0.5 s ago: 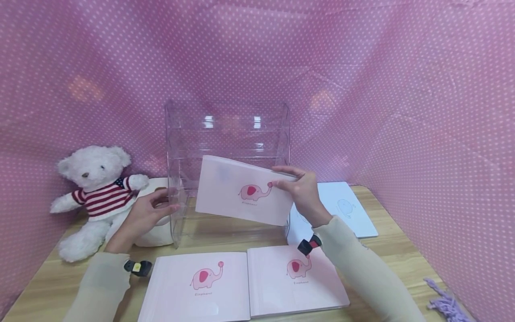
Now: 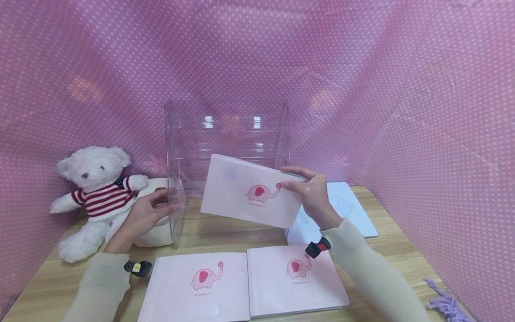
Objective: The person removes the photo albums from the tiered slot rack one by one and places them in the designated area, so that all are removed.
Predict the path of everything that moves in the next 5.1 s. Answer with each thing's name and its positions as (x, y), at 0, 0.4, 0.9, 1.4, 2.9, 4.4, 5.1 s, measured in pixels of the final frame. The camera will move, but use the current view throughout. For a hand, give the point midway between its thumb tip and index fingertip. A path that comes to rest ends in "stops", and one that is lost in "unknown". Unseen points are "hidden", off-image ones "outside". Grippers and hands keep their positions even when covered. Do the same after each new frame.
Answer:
pink elephant photo album: (252, 192) (263, 192) (279, 189) (296, 191) (351, 210) (383, 257) (376, 268)
right hand: (278, 177) (289, 177) (306, 176) (325, 179) (380, 197) (397, 231) (374, 240)

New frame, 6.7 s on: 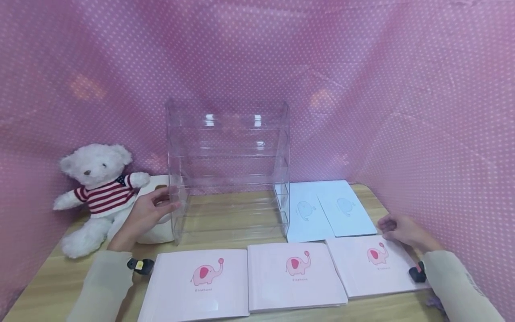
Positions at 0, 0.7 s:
right hand: (378, 230) (375, 211)

